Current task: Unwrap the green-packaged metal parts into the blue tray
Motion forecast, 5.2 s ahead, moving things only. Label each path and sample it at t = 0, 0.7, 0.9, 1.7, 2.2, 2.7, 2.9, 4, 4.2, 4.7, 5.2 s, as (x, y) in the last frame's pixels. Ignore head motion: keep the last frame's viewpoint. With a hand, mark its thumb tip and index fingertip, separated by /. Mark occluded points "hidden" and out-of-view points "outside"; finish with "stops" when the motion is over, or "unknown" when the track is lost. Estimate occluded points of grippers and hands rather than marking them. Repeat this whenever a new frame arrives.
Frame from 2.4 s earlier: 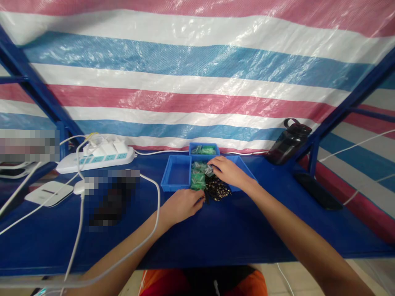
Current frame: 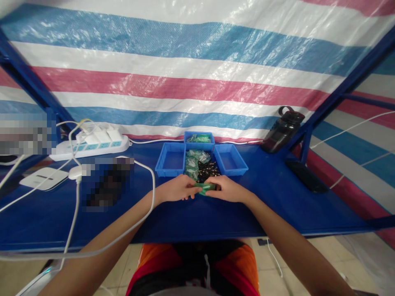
bright green plastic packet: (203, 188) (204, 187) (205, 183) (206, 177) (207, 175) (205, 181) (204, 186) stops
left hand: (203, 190)/(196, 199) (203, 193)/(196, 200) (205, 192)/(198, 199) (202, 177)/(196, 183) (202, 177)/(201, 183) (202, 188)/(205, 172) (201, 193)/(205, 168) (200, 193)/(204, 187) (200, 193)/(201, 190) stops
right hand: (206, 195)/(206, 191) (207, 192)/(212, 189) (208, 189)/(214, 183) (211, 181)/(211, 185) (211, 178)/(214, 176) (212, 185)/(213, 186) (210, 191)/(213, 190) stops

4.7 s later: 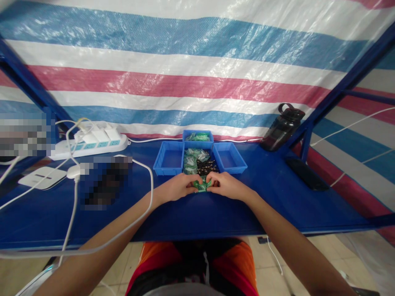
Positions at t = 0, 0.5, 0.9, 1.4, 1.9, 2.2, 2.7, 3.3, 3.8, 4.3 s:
bright green plastic packet: (202, 185) (201, 186) (201, 187) (202, 186) (204, 178) (203, 176) (207, 178) (205, 180) (204, 187) (202, 184)
left hand: (198, 191)/(202, 188) (199, 191)/(201, 190) (198, 192)/(200, 192) (198, 190)/(201, 192) (196, 182)/(202, 181) (200, 182)/(204, 181) (205, 192)/(205, 184) (199, 177)/(200, 173) (200, 188)/(197, 188) (200, 197)/(206, 182)
right hand: (208, 191)/(207, 186) (208, 191)/(208, 188) (208, 192)/(208, 189) (208, 191)/(210, 188) (208, 185)/(212, 184) (207, 187)/(209, 186) (205, 189)/(208, 189) (212, 184)/(210, 188) (212, 185)/(206, 178) (210, 185)/(206, 176)

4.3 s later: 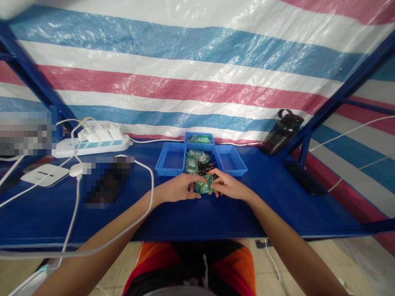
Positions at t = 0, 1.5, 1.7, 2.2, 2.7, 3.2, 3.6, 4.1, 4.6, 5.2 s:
left hand: (201, 198)/(208, 183) (203, 190)/(194, 195) (203, 192)/(194, 198) (204, 188)/(192, 198) (203, 190)/(192, 201) (206, 195)/(192, 199) (203, 186)/(195, 192) (204, 184)/(196, 192) (208, 193)/(208, 191) (202, 182)/(200, 186)
right hand: (212, 187)/(207, 177) (208, 184)/(219, 191) (208, 186)/(210, 187) (208, 192)/(206, 177) (212, 204)/(207, 187) (211, 183)/(212, 186) (210, 179)/(216, 188) (209, 181)/(218, 184) (208, 188)/(211, 188) (210, 182)/(215, 184)

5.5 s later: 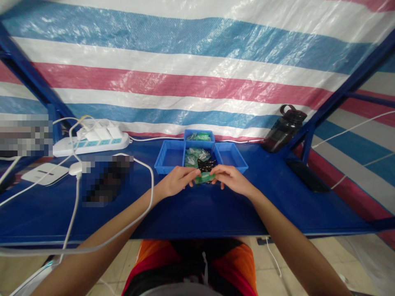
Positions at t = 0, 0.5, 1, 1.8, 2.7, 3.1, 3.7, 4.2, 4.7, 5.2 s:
bright green plastic packet: (205, 177) (204, 176) (207, 175) (205, 176) (201, 136) stops
pale gray-green translucent packet: (204, 155) (204, 155) (204, 155) (204, 155) (204, 155) (203, 154) (205, 156) (207, 171) (206, 175) (205, 174)
left hand: (200, 174)/(200, 182) (201, 180)/(202, 167) (205, 184)/(209, 182) (200, 175)/(201, 175) (195, 183)/(196, 184) (197, 186)/(198, 187) (199, 181)/(199, 185) (202, 177)/(199, 184) (200, 180)/(196, 187) (202, 180)/(201, 181)
right hand: (214, 177)/(211, 176) (211, 180)/(211, 181) (207, 184)/(208, 184) (215, 176)/(209, 177) (210, 143)/(207, 140) (201, 159)/(203, 154) (206, 154)/(207, 153) (209, 177)/(215, 176) (207, 180)/(208, 177) (208, 177)/(208, 175)

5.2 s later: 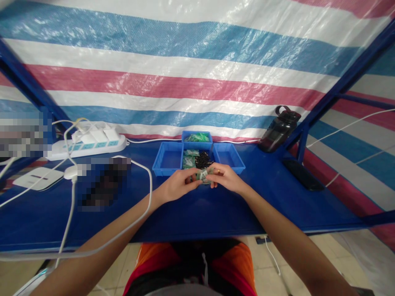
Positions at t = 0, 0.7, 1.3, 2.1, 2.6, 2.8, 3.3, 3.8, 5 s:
pale gray-green translucent packet: (204, 175) (204, 191) (202, 192) (203, 182) (202, 187) (203, 182) (202, 180) (202, 190) (204, 194)
left hand: (201, 181)/(200, 182) (200, 194)/(200, 192) (200, 192)/(198, 195) (199, 184)/(197, 185) (197, 191)/(198, 191) (196, 186)/(196, 187) (196, 185)/(195, 187) (196, 193)/(201, 188) (200, 205)/(203, 192)
right hand: (206, 178)/(207, 175) (206, 192)/(206, 189) (205, 193)/(206, 193) (206, 188)/(210, 192) (205, 191)/(212, 191) (205, 186)/(213, 186) (207, 183)/(208, 182) (207, 189)/(207, 189) (207, 194)/(208, 192)

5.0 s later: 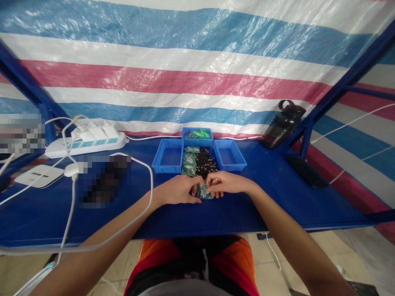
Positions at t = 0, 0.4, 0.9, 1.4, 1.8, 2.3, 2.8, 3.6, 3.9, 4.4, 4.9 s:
pale gray-green translucent packet: (204, 192) (202, 188) (203, 185) (204, 183) (205, 182) (204, 181) (204, 179) (204, 177) (204, 178) (203, 172) (201, 184)
left hand: (200, 203)/(203, 189) (198, 196)/(205, 186) (198, 192)/(203, 183) (200, 191)/(201, 183) (199, 185)/(200, 184) (200, 182)/(198, 183) (200, 182)/(201, 170) (202, 178)/(200, 175) (200, 176)/(199, 177) (200, 175)/(199, 171) (201, 191)/(201, 178)
right hand: (207, 192)/(208, 189) (208, 190)/(208, 187) (207, 181)/(209, 184) (207, 181)/(210, 184) (207, 182)/(209, 185) (208, 182)/(210, 182) (208, 183)/(213, 179) (206, 178)/(209, 185) (208, 176)/(213, 180) (212, 178)/(209, 175) (207, 190)/(208, 190)

